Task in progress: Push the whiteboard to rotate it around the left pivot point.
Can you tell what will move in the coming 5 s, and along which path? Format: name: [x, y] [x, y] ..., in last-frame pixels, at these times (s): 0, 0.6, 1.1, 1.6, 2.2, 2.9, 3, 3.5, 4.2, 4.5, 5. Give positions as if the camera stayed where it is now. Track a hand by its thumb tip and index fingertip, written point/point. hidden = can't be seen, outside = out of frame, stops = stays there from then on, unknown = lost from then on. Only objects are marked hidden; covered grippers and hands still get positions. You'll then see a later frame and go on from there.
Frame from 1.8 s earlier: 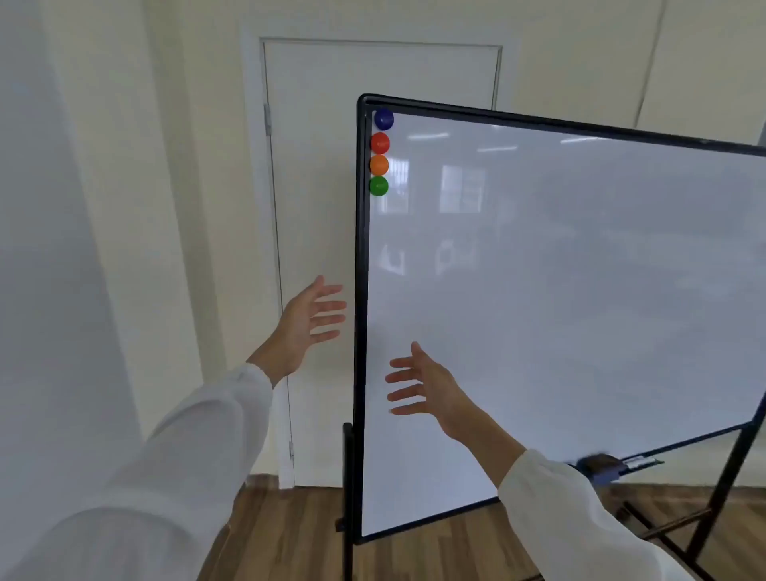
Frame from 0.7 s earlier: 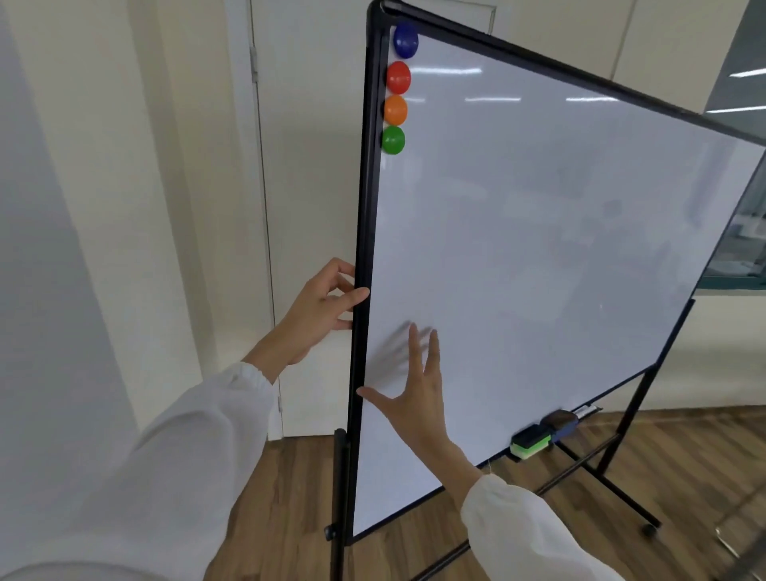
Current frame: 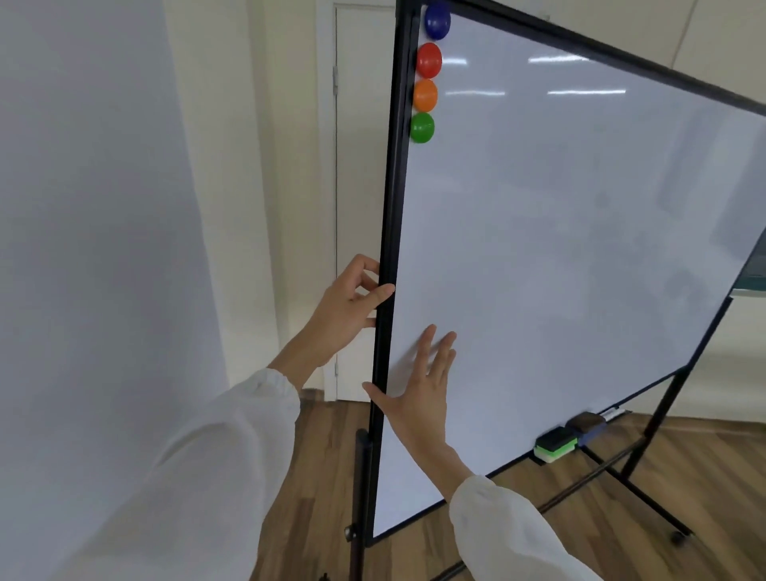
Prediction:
rolling whiteboard with black frame: [569, 264] [720, 376] outside hidden hidden hidden hidden hidden hidden hidden hidden
left hand: [392, 283]/[386, 278] outside/[454, 463] unknown
right hand: [361, 382]/[434, 328] outside/[510, 562] unknown

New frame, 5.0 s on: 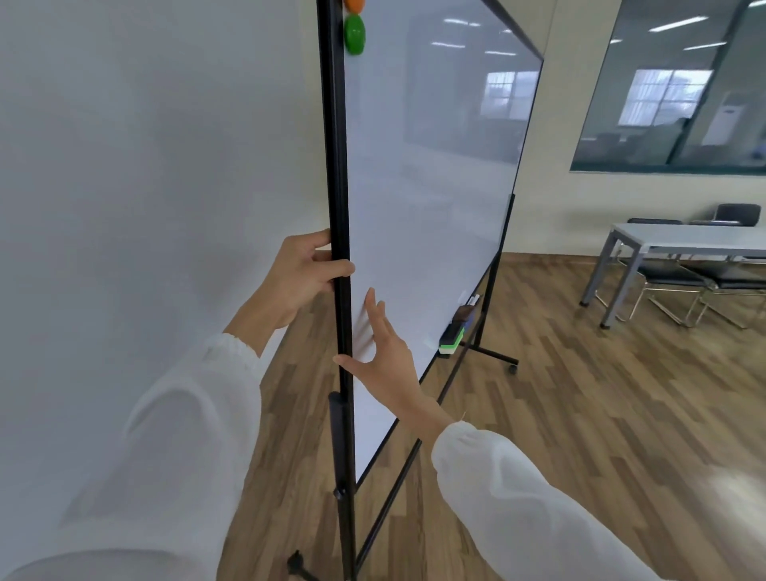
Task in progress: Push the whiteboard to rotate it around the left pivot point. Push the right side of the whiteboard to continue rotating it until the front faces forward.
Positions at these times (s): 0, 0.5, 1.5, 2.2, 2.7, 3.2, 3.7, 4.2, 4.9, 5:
rolling whiteboard with black frame: [437, 186] [420, 229] hidden hidden hidden hidden hidden [310, 315] stops
left hand: [351, 269]/[361, 248] [320, 358]/[338, 327] unknown
right hand: [336, 355]/[374, 286] [307, 460]/[357, 362] unknown

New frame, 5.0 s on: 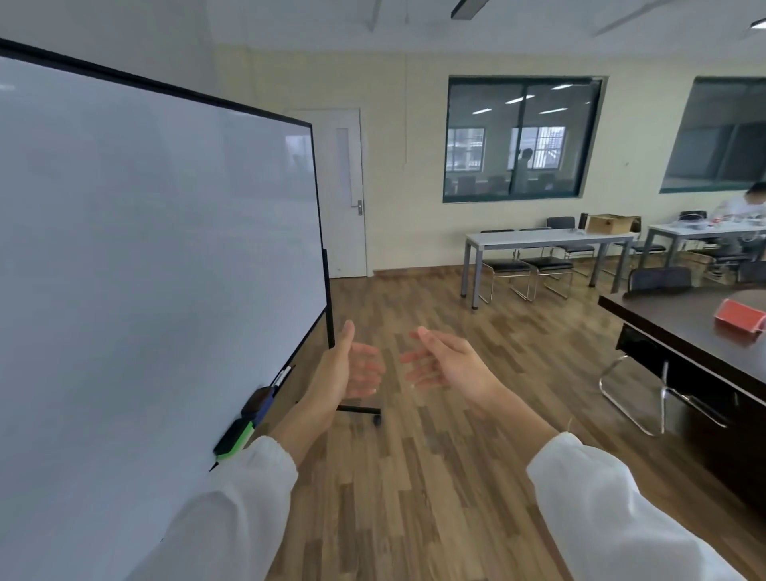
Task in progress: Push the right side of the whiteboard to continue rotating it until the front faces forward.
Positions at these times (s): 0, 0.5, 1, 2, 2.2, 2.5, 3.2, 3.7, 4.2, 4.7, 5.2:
rolling whiteboard with black frame: [156, 258] [156, 258] [156, 258] [156, 258] [156, 258] [156, 258] [269, 226] [257, 227] [246, 229] [223, 227] [199, 229]
left hand: [350, 321]/[380, 356] [392, 265]/[406, 285] [385, 237]/[396, 252] [341, 230]/[344, 241] [349, 234]/[330, 236] [339, 242]/[322, 240] [334, 234]/[324, 230] [324, 245]/[317, 230] [316, 248]/[305, 230] [296, 246]/[286, 229] [277, 245]/[265, 229]
right hand: [420, 331]/[409, 338] [438, 263]/[427, 276] [420, 236]/[413, 248] [360, 212]/[354, 221] [342, 208]/[336, 217] [327, 206]/[317, 214] [319, 213]/[313, 223] [311, 214]/[307, 225] [303, 213]/[296, 224] [282, 212]/[277, 223] [263, 216]/[259, 225]

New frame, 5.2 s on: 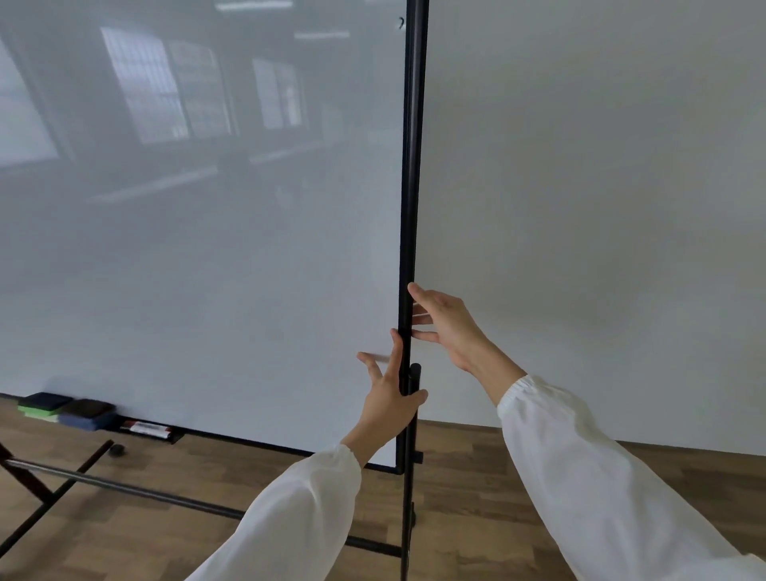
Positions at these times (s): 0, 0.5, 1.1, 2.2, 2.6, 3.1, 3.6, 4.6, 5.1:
rolling whiteboard with black frame: [191, 228] [238, 227] [221, 220] [186, 232] stops
left hand: [419, 388]/[395, 322] [431, 356]/[414, 298] [434, 348]/[416, 293] [397, 344]/[382, 313] [351, 335]/[356, 338] [277, 369]/[300, 378] outside/[41, 478] unknown
right hand: [409, 287]/[402, 302] [424, 260]/[416, 277] [426, 256]/[417, 274] [426, 261]/[415, 277] [446, 298]/[421, 323] [409, 362]/[369, 389] [87, 510]/[76, 526] unknown

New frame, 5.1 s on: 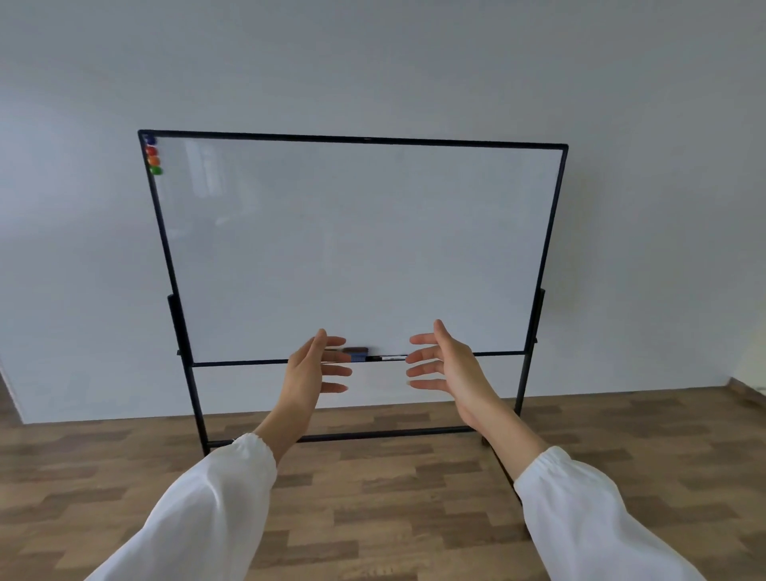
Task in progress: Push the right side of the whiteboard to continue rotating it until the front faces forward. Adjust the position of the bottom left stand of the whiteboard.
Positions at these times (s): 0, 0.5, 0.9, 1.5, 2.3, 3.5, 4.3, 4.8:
left hand: [320, 331]/[345, 345] [209, 351]/[244, 366] [188, 345]/[227, 359] [205, 382]/[240, 398] [70, 437]/[95, 453] [142, 455]/[154, 466] [171, 541]/[180, 553] [174, 546]/[180, 560]
right hand: [435, 324]/[410, 344] [323, 354]/[298, 377] [297, 345]/[274, 371] [295, 375]/[270, 404] [135, 414]/[113, 447] [191, 439]/[182, 457] [201, 523]/[204, 544] [198, 525]/[200, 549]

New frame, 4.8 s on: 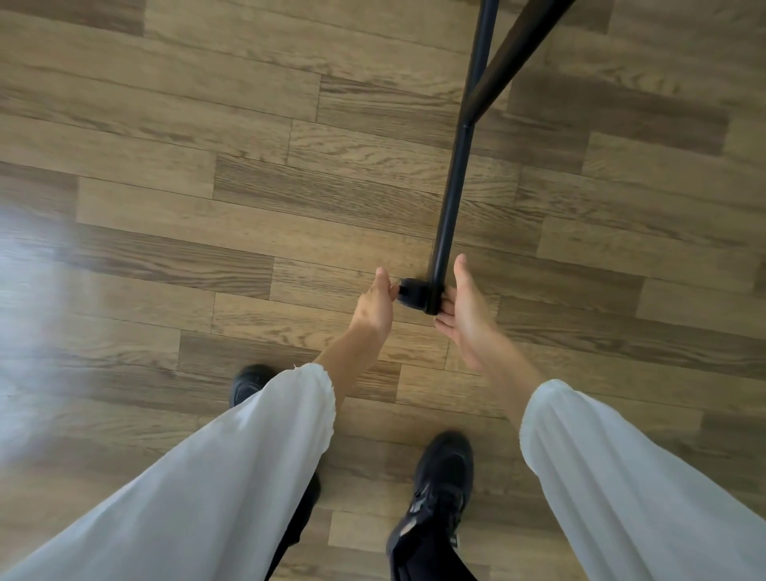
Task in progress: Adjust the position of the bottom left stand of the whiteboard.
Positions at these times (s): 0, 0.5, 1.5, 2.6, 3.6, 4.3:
left hand: [382, 270]/[391, 284] [388, 266]/[393, 283] outside outside outside outside
right hand: [457, 255]/[446, 285] [455, 253]/[443, 283] outside outside outside outside

